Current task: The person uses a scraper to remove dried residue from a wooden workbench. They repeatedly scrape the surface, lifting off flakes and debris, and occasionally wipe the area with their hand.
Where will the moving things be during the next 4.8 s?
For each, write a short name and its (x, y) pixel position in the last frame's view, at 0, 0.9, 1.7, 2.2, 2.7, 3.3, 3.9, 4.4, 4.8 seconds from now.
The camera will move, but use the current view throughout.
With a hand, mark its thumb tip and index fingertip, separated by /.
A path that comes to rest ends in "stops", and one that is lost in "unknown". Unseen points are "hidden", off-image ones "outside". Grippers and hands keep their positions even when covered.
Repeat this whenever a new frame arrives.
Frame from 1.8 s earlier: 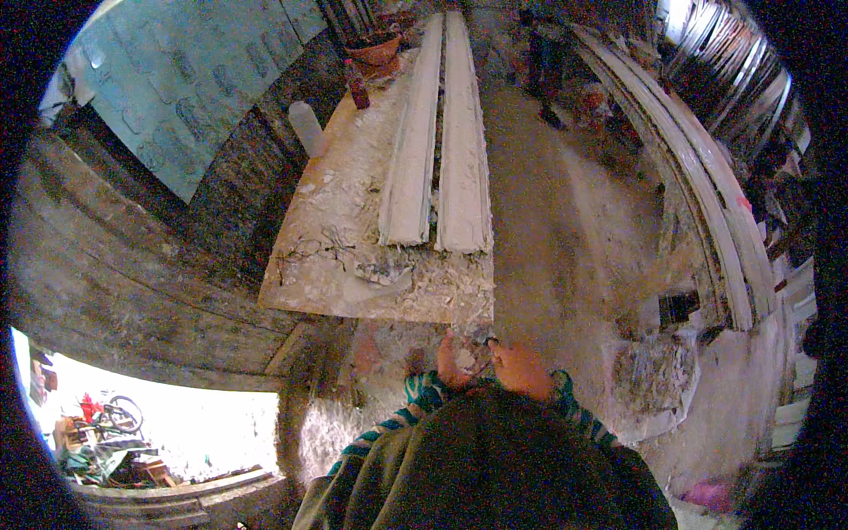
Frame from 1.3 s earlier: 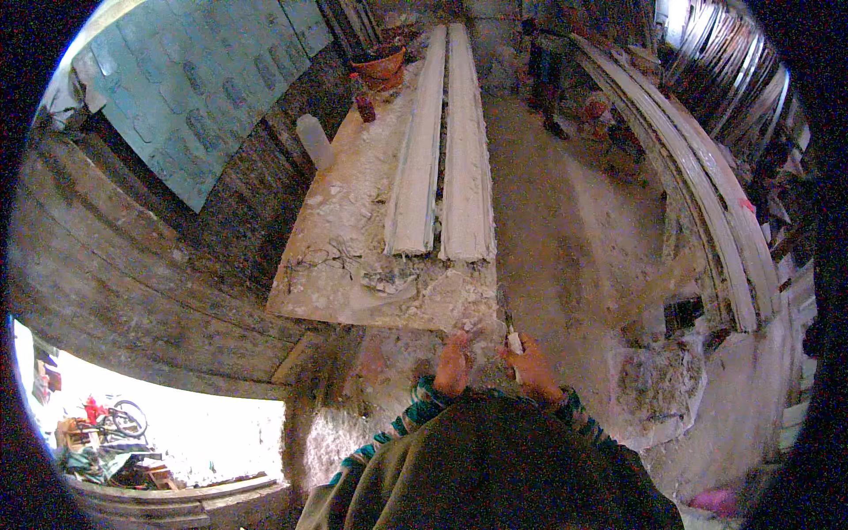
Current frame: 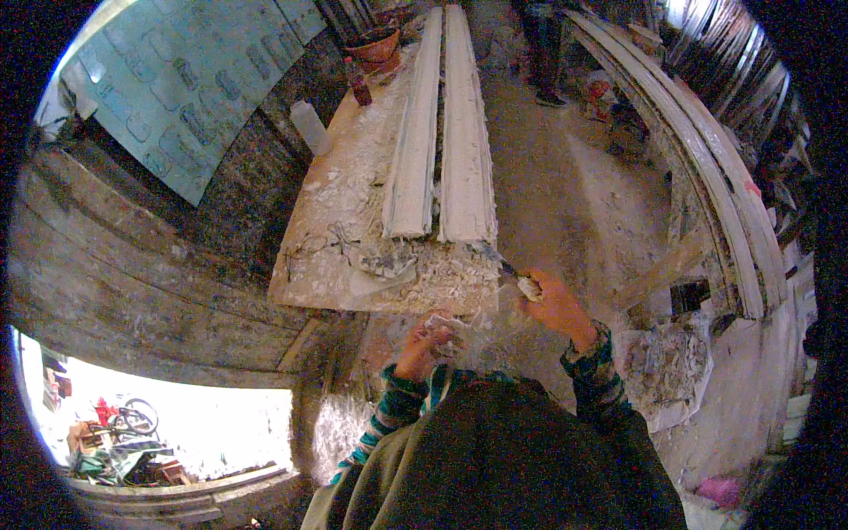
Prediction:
metal putty knife: (511, 270) (498, 339) (489, 305) (494, 307) (495, 323) (484, 307) (477, 311) (520, 299) (525, 295)
left hand: (446, 334)/(449, 316) (470, 339)/(471, 324) (475, 344)/(475, 330) (471, 342)/(472, 329) (472, 349)/(474, 336) (475, 349)/(476, 335) (474, 348)/(477, 336) (459, 357)/(464, 348) (451, 352)/(455, 344)
right hand: (518, 304)/(521, 278) (503, 365)/(499, 341) (492, 325)/(489, 309) (496, 329)/(494, 313) (502, 342)/(499, 326) (489, 333)/(486, 320) (483, 330)/(481, 311) (520, 324)/(524, 315) (521, 319)/(524, 310)

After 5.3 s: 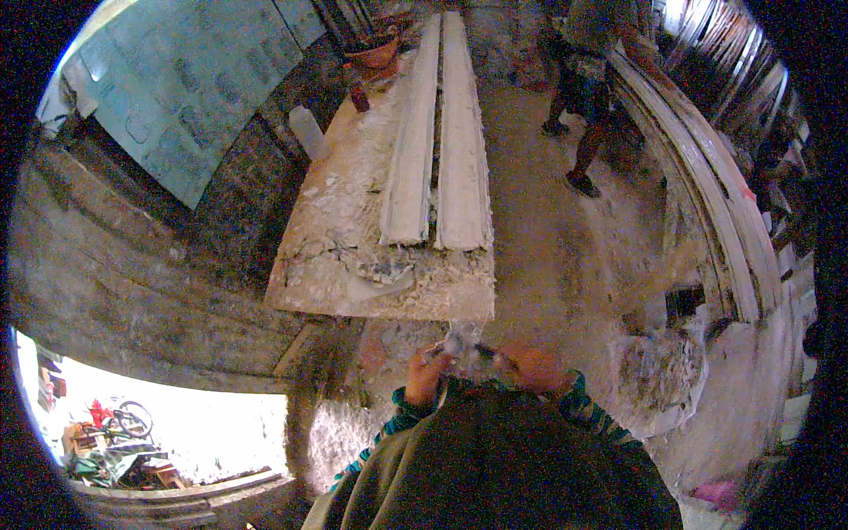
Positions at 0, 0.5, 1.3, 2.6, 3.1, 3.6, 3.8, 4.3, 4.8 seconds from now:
metal putty knife: (485, 351) (514, 314) (516, 317) (512, 320) (521, 315) (527, 310) (508, 318) (487, 337) (485, 334)
clear plastic scraper plate: (460, 341) (457, 333) (464, 339) (458, 335) (460, 332) (458, 320) (466, 311) (472, 310) (477, 309)
left hand: (449, 354)/(452, 344) (435, 354)/(437, 340) (439, 357)/(451, 354) (438, 354)/(448, 350) (427, 349)/(439, 346) (441, 349)/(441, 334) (450, 347)/(444, 335) (452, 336)/(447, 328) (454, 335)/(451, 327)
right hand: (502, 353)/(504, 343) (519, 331)/(518, 321) (518, 327)/(515, 322) (508, 322)/(515, 320) (524, 316)/(520, 323) (534, 318)/(527, 322) (515, 331)/(513, 332) (487, 348)/(493, 338) (488, 345)/(491, 339)

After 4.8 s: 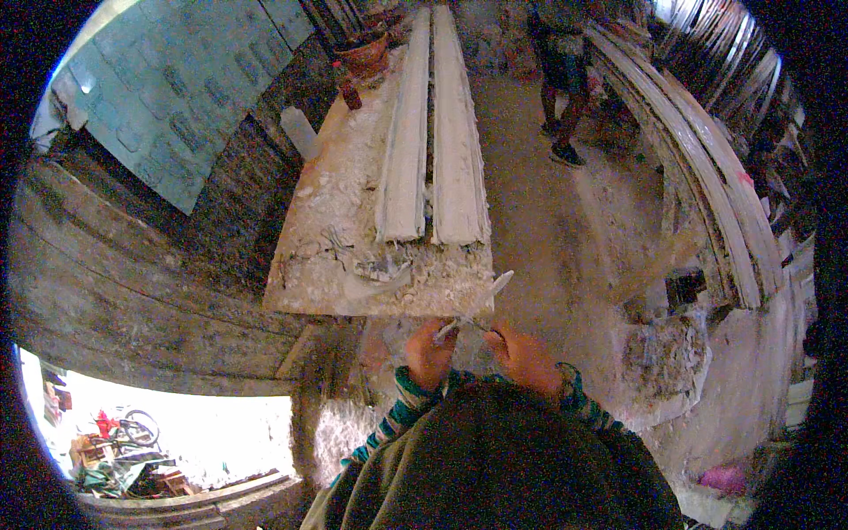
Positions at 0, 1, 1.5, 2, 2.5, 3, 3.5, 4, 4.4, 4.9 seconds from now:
metal putty knife: (485, 329) (489, 312) (485, 328) (484, 335) (544, 290) (540, 302) (540, 305) (540, 303) (527, 313) hidden
clear plastic scraper plate: (476, 303) (470, 306) (471, 310) (468, 315) (468, 336) (470, 333) (426, 332) (369, 271) (381, 281) hidden
left hand: (454, 331)/(451, 323) (453, 331)/(449, 324) (452, 333)/(447, 325) (454, 331)/(447, 324) (429, 316)/(427, 319) (430, 314)/(427, 320) (389, 307)/(394, 306) (328, 257)/(332, 256) (332, 295)/(338, 285) (342, 487)/(345, 467)
right hand: (488, 340)/(491, 334) (500, 329)/(500, 332) (499, 329)/(490, 347) (496, 329)/(488, 347) (559, 297)/(537, 312) (551, 309)/(536, 319) (550, 308)/(538, 321) (550, 306)/(542, 317) (530, 321)/(527, 324) (379, 272)/(368, 247)

